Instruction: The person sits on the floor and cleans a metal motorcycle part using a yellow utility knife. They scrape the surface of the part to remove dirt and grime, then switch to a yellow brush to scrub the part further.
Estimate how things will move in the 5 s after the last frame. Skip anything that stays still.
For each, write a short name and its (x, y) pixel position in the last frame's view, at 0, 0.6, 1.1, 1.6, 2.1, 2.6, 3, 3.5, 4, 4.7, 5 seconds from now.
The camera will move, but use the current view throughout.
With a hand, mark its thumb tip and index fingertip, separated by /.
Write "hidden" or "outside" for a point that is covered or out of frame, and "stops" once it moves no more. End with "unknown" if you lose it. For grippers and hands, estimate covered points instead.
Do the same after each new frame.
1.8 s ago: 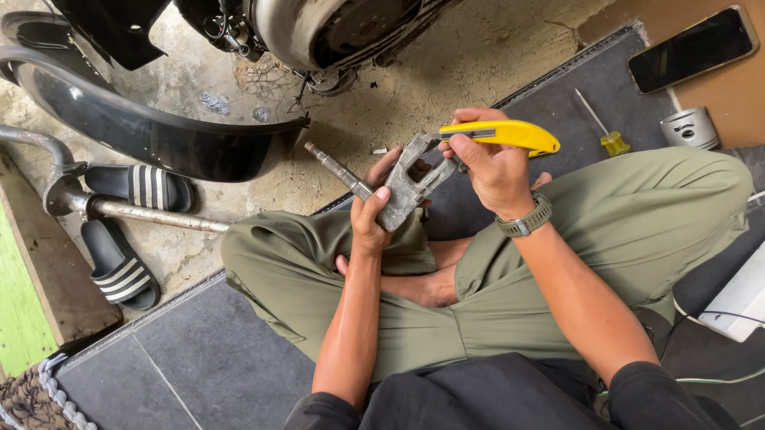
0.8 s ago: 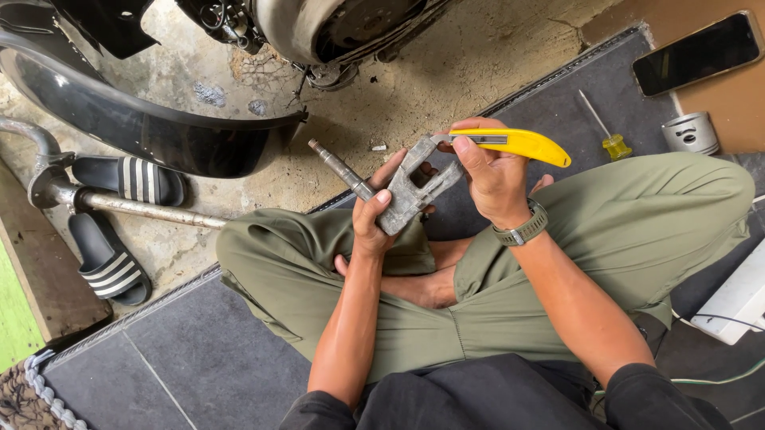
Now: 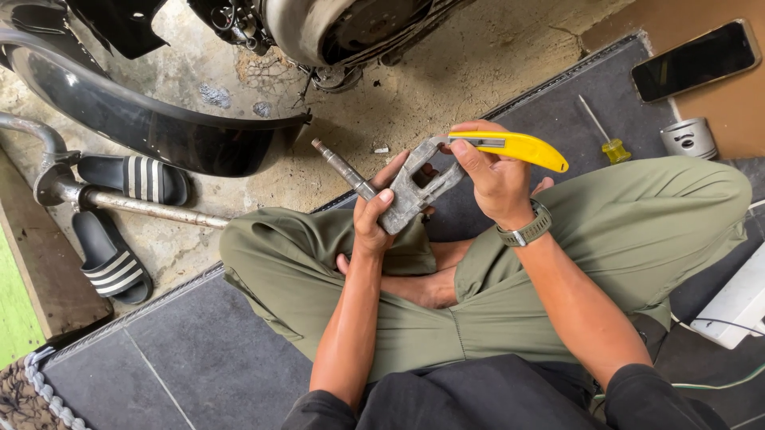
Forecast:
forked metal motorcycle part: (409, 191) (408, 194) (408, 195) (407, 198) (405, 199) (407, 199) (407, 198) (405, 199) (405, 192) (407, 176) (407, 174)
yellow utility knife: (509, 143) (511, 148) (514, 149) (516, 145) (516, 145) (517, 146) (518, 145) (526, 142) (523, 135) (504, 147) (501, 146)
left hand: (389, 195)/(405, 152) (390, 197)/(405, 151) (388, 199)/(408, 154) (389, 202)/(411, 157) (390, 202)/(412, 157) (391, 202)/(414, 158) (391, 200)/(414, 156) (389, 201)/(412, 156) (389, 194)/(412, 151) (404, 185)/(406, 143) (409, 186)/(402, 140)
right hand: (458, 143)/(457, 129) (453, 147)/(455, 135) (459, 150)/(462, 134) (465, 148)/(466, 132) (469, 149)/(469, 132) (468, 151)/(468, 134) (470, 149)/(469, 132) (483, 142)/(475, 126) (479, 139)/(479, 125) (452, 146)/(463, 135) (451, 147)/(464, 138)

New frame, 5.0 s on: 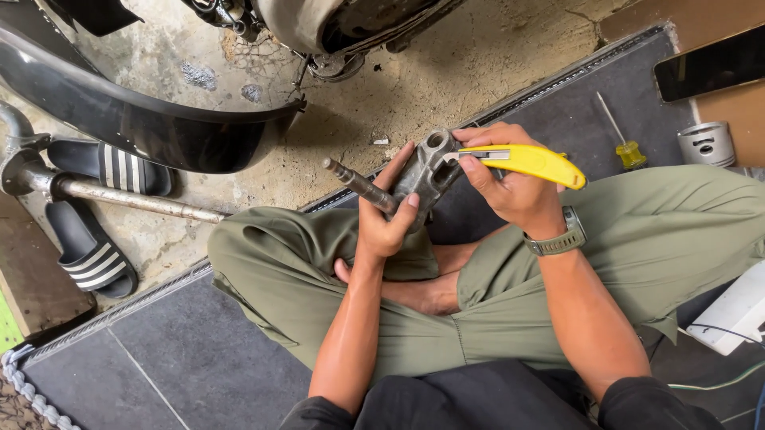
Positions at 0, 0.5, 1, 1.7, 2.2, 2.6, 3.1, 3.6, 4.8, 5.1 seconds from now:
forked metal motorcycle part: (414, 183) (417, 185) (420, 184) (420, 187) (423, 189) (421, 188) (417, 189) (421, 186) (400, 173) (395, 174)
yellow utility knife: (521, 159) (512, 166) (510, 162) (505, 165) (507, 157) (512, 152) (552, 138) (535, 149) (510, 181) (482, 191)
left hand: (416, 197)/(409, 144) (416, 200)/(409, 148) (415, 200)/(412, 150) (413, 198)/(415, 151) (417, 200)/(421, 152) (415, 199)/(421, 150) (410, 200)/(419, 149) (410, 193)/(422, 144) (383, 173)/(395, 134) (376, 172)/(383, 131)
right hand: (465, 158)/(479, 147) (454, 163)/(468, 155) (451, 163)/(467, 158) (448, 166)/(466, 158) (450, 163)/(465, 152) (450, 161)/(464, 150) (488, 144)/(485, 139) (472, 154)/(480, 145) (453, 175)/(467, 156) (430, 182)/(439, 165)

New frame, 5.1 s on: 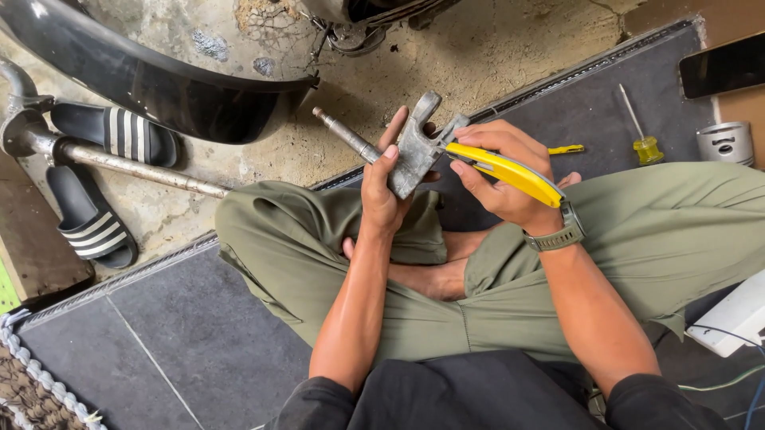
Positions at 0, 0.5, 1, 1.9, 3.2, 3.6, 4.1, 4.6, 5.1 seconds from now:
yellow utility knife: (506, 171) (492, 174) (486, 184) (474, 203) (474, 204) (473, 202) (543, 184) (526, 176) (480, 190)
left hand: (393, 149)/(402, 109) (398, 151)/(400, 107) (394, 149)/(400, 107) (395, 159)/(408, 110) (368, 149)/(403, 107) (361, 146)/(398, 106) (352, 145)/(409, 109) (367, 139)/(413, 106) (403, 150)/(404, 107)
right hand: (451, 160)/(462, 142) (447, 164)/(450, 146) (435, 173)/(440, 157) (430, 187)/(443, 179) (430, 181)/(450, 177) (422, 187)/(437, 175) (511, 157)/(531, 139) (489, 147)/(510, 131) (441, 164)/(451, 153)

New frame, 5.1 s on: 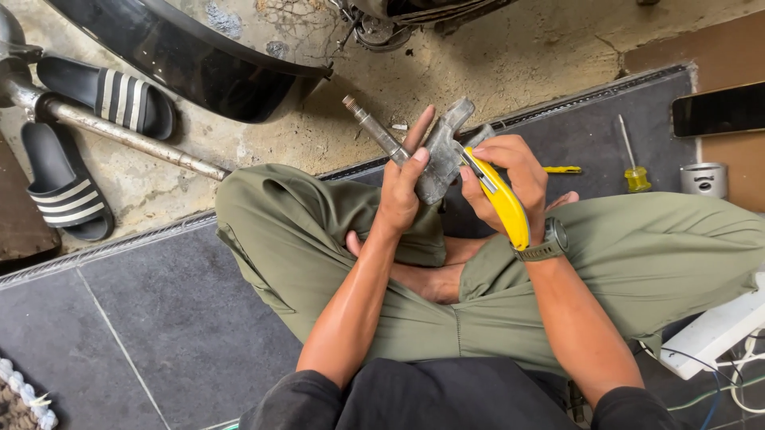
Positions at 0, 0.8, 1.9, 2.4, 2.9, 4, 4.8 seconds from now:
yellow utility knife: (500, 193) (493, 191) (505, 189) (504, 189) (539, 164) (560, 115) (553, 139)
left hand: (424, 147)/(428, 105) (437, 172)/(422, 129) (442, 174)/(423, 130) (441, 175)/(425, 131) (435, 162)/(424, 122) (446, 175)/(414, 112) (437, 179)/(412, 116)
right hand: (464, 164)/(475, 154) (459, 162)/(473, 160) (469, 153)/(484, 156) (470, 154)/(484, 158) (503, 140)/(508, 143) (557, 124)/(564, 120) (551, 156)/(571, 149)

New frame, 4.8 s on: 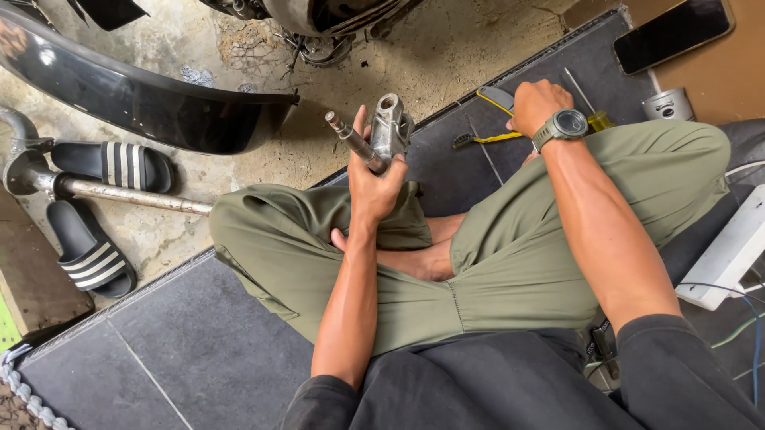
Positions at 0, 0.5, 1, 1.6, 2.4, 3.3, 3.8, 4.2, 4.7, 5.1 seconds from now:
forked metal motorcycle part: (384, 137) (383, 135) (370, 133) (348, 134) (348, 135) (351, 133) (351, 135) (352, 135) (355, 132) (357, 130)
yellow wire brush: (497, 137) (479, 139) (486, 118) (446, 122) (461, 110) (458, 103) (429, 145) (449, 115) (411, 148) (420, 145)
left hand: (398, 160)/(360, 110) (399, 161)/(358, 109) (390, 153)/(345, 107) (367, 146)/(318, 110) (366, 144)/(317, 109) (367, 145)/(322, 107) (367, 145)/(324, 106) (367, 143)/(325, 106) (373, 146)/(326, 106) (378, 147)/(329, 104)
right hand: (512, 121)/(529, 110) (485, 142)/(489, 134) (486, 124)/(496, 119) (461, 128)/(457, 123) (471, 116)/(467, 116) (462, 112)/(458, 107) (438, 146)/(432, 146) (445, 125)/(441, 123) (410, 163)/(408, 160) (411, 158)/(407, 156)

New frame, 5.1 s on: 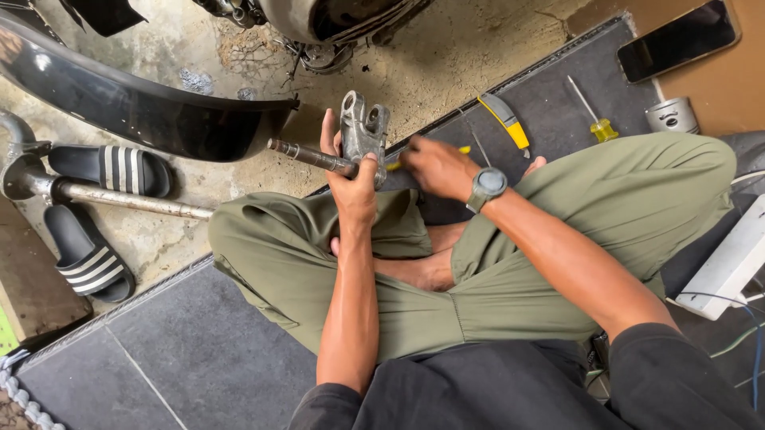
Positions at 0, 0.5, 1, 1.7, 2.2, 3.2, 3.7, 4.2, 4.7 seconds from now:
forked metal motorcycle part: (357, 141) (359, 144) (358, 143) (362, 148) (365, 158) (363, 159) (400, 188) (425, 149) (436, 72)
yellow wire brush: (421, 159) (506, 117) (501, 87) (495, 97) (486, 107) (448, 140) (512, 94) (732, 67) outside
left hand: (378, 158)/(329, 115) (372, 158)/(330, 116) (371, 158)/(329, 116) (376, 162)/(333, 118) (381, 173)/(339, 126) (385, 179)/(335, 133) (414, 222)/(361, 145) (448, 201)/(366, 87) (431, 97)/(412, 14)
right hand: (411, 167)/(407, 164) (511, 120)/(495, 135) (491, 95)/(485, 105) (484, 102)/(478, 105) (481, 110)/(484, 109) (447, 143)/(443, 142) (510, 98)/(508, 90) (651, 89)/(675, 52) outside

